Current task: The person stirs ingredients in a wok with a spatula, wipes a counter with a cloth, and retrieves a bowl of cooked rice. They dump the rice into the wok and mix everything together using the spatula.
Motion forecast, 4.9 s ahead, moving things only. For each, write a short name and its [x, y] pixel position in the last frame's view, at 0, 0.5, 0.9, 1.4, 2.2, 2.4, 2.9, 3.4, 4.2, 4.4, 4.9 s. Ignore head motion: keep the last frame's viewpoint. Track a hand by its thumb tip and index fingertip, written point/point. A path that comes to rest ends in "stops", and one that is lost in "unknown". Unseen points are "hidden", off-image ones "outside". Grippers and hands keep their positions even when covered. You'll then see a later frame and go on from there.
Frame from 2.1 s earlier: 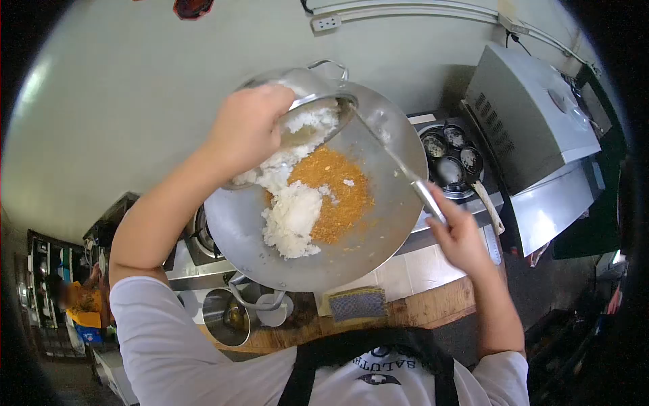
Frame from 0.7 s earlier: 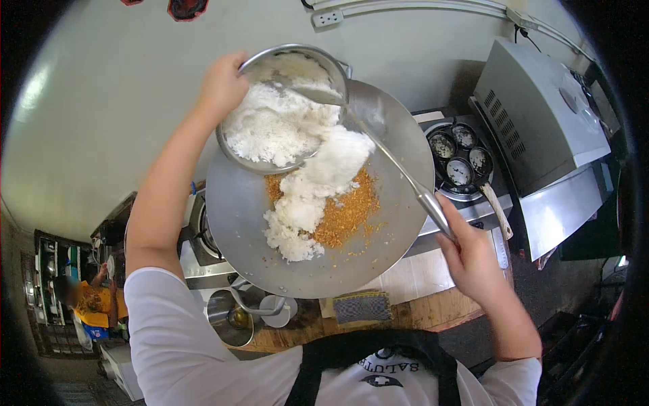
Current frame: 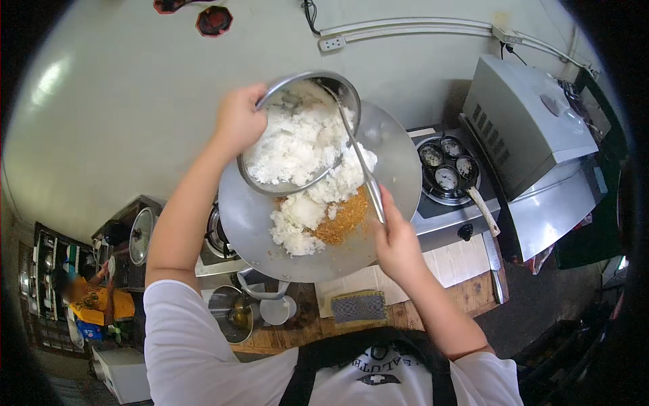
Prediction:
stainless steel mixing bowl: [299, 132] [301, 137] [300, 134] [293, 138] [289, 128] [276, 121] [275, 128] [274, 122] [248, 127] [246, 126] [270, 140]
long metal spatula: [355, 147] [359, 156] [346, 147] [309, 163] [355, 142] [371, 134] [361, 171] [337, 193] [381, 179] [338, 125] [332, 132]
cooked white rice: [302, 162] [306, 177] [309, 184] [305, 185] [309, 179] [306, 178] [309, 182] [313, 185] [320, 202] stops
left hand: [257, 111]/[264, 103] [267, 122]/[266, 117] [301, 122]/[275, 116] [275, 101]/[271, 95] [251, 110]/[250, 104] [234, 112]/[228, 107] [238, 127]/[233, 123] [241, 137]/[237, 134] [210, 122]/[207, 119] [211, 120]/[208, 115] [246, 136]/[243, 132]
right hand: [380, 223]/[388, 187] [409, 209]/[399, 179] [409, 196]/[392, 160] [383, 200]/[349, 167] [406, 197]/[405, 172] [416, 193]/[417, 183] [398, 227]/[397, 220] [364, 249]/[360, 236] [406, 211]/[406, 195] [399, 183]/[391, 148] [400, 189]/[367, 148]

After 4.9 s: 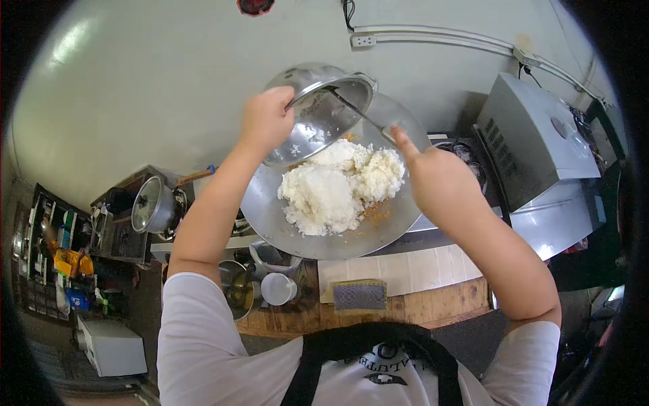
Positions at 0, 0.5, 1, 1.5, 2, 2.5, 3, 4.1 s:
stainless steel mixing bowl: [316, 112] [321, 122] [264, 108] [363, 187] hidden hidden hidden hidden
long metal spatula: [365, 118] [347, 151] [376, 198] [385, 227] [385, 227] [385, 227] [385, 227] [356, 126]
yellow, grey and pink cloth pad: [359, 295] [359, 295] [359, 295] [359, 295] [359, 295] [359, 295] [359, 295] [270, 267]
left hand: [288, 107]/[286, 103] [301, 124]/[303, 122] [217, 114]/[214, 111] [229, 172]/[250, 158] unknown
right hand: [427, 172]/[402, 133] [402, 191]/[377, 162] [406, 267]/[404, 231] [446, 376]/[462, 364] outside outside outside [365, 92]/[370, 119]

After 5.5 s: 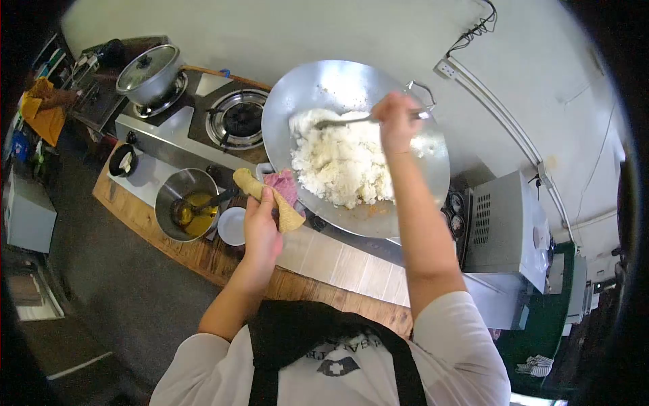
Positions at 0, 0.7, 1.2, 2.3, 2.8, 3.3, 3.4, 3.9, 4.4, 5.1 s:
long metal spatula: [365, 120] [421, 119] [396, 130] [390, 188] [316, 188] [447, 106] [460, 111] [389, 131] [385, 158] [384, 146]
cooked white rice: [342, 160] [349, 159] [343, 153] [332, 159] [345, 148] [346, 146] [351, 150] [349, 150] [341, 151] [335, 153]
right hand: [411, 90]/[404, 104] [450, 97]/[445, 100] [421, 105]/[417, 121] [467, 218]/[446, 239] [283, 195]/[288, 193] [494, 65]/[488, 77] [498, 77]/[493, 85] [426, 99]/[427, 112] [399, 142]/[401, 164] [394, 155]/[391, 158]

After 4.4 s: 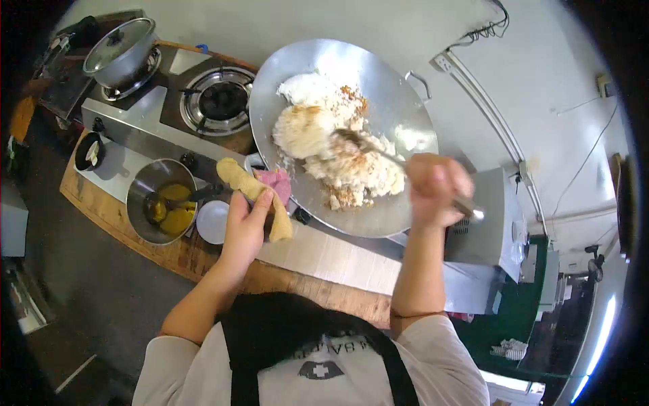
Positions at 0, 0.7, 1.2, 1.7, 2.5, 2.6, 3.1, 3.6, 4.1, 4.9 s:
long metal spatula: [393, 159] [409, 161] [342, 166] [447, 116] [392, 132] [393, 166] [372, 191] [379, 188] [418, 189] [329, 149]
cooked white rice: [335, 142] [330, 154] [315, 156] [334, 144] [330, 155] [325, 156] [328, 164] [324, 170] [325, 168] [315, 149]
right hand: [423, 153]/[420, 174] [447, 187]/[435, 185] [367, 157]/[371, 171] [491, 98]/[485, 108] [431, 121]/[436, 138] [437, 159]/[440, 176] [410, 194]/[409, 208] [439, 183]/[436, 203] [461, 199]/[455, 219] [332, 118]/[341, 135]

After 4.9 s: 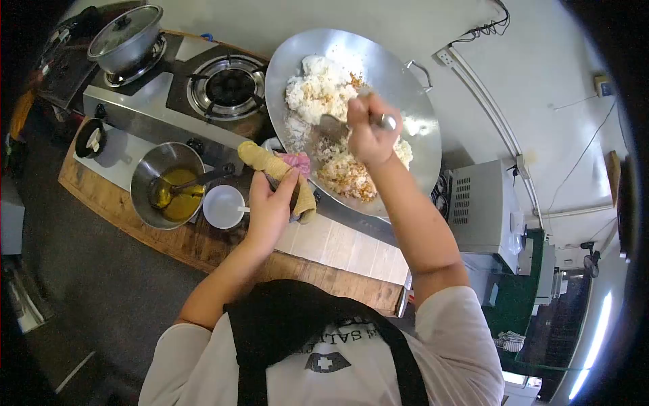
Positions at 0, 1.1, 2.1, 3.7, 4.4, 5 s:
long metal spatula: [350, 127] [409, 103] [433, 206] [413, 132] [427, 122] [399, 169]
cooked white rice: [337, 127] [344, 136] [349, 147] [341, 133] stops
right hand: [354, 99]/[362, 114] [452, 87]/[449, 102] [476, 240]/[473, 248] [462, 120]/[454, 129] [479, 107]/[476, 123] [413, 169]/[416, 173]

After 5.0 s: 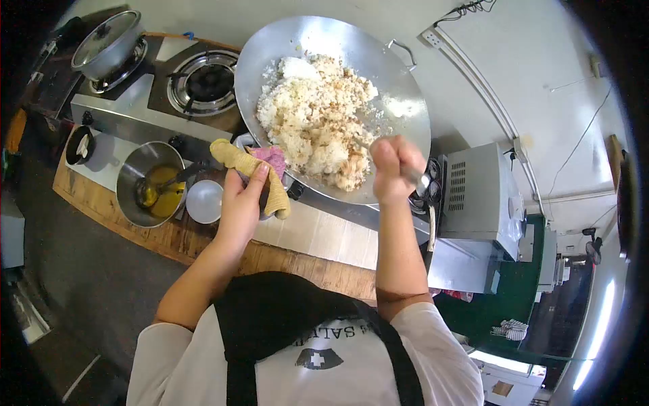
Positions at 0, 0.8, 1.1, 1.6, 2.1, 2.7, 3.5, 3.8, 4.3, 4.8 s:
long metal spatula: [373, 150] [408, 192] [388, 177] [424, 164] [430, 163] [427, 165] [435, 188] [446, 180] [461, 107] [389, 76]
yellow, grey and pink cloth pad: [255, 172] [258, 212] [291, 242] [300, 242] [300, 242] [300, 242] [255, 234] [257, 204] [257, 186] [255, 188]
cooked white rice: [317, 120] [325, 131] [328, 129] [348, 136] [348, 136] [348, 136] [347, 143] [343, 144] [325, 117] [319, 121]
left hand: [262, 165]/[261, 159] [265, 211]/[262, 203] [299, 218]/[286, 210] [301, 200]/[291, 199] [300, 200]/[291, 198] [303, 209]/[288, 205] [248, 233]/[245, 214] [249, 192]/[247, 172] [253, 182]/[250, 170] [255, 183]/[250, 173]
right hand: [388, 150]/[393, 154] [439, 213]/[431, 211] [393, 169]/[396, 181] [444, 134]/[443, 154] [454, 132]/[454, 150] [450, 132]/[451, 152] [492, 191]/[477, 200] [493, 180]/[485, 198] [517, 103]/[511, 110] [426, 53]/[426, 65]

